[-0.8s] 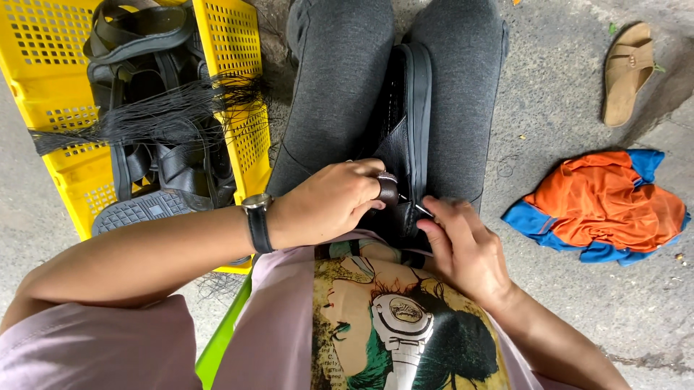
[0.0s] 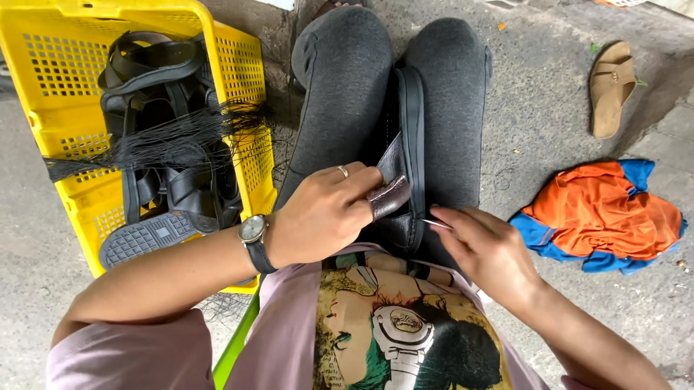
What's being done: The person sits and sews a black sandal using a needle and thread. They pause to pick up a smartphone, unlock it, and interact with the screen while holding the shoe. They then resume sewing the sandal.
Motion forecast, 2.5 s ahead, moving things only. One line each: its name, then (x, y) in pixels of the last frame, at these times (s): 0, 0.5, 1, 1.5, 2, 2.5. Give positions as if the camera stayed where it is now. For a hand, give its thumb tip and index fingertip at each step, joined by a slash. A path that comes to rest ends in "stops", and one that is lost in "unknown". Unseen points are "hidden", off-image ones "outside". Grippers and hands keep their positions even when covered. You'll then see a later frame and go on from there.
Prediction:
metal sewing awl needle: (436, 224) (460, 224) (485, 225) (444, 237) (441, 238) hidden
black leather sandal: (401, 157) (406, 157) (406, 157) (406, 157) (398, 184) (396, 122)
left hand: (362, 194)/(356, 211) (314, 179)/(311, 182) (350, 187)/(332, 166) (432, 174)/(461, 193) (413, 71)/(425, 123) (391, 241)/(403, 222)

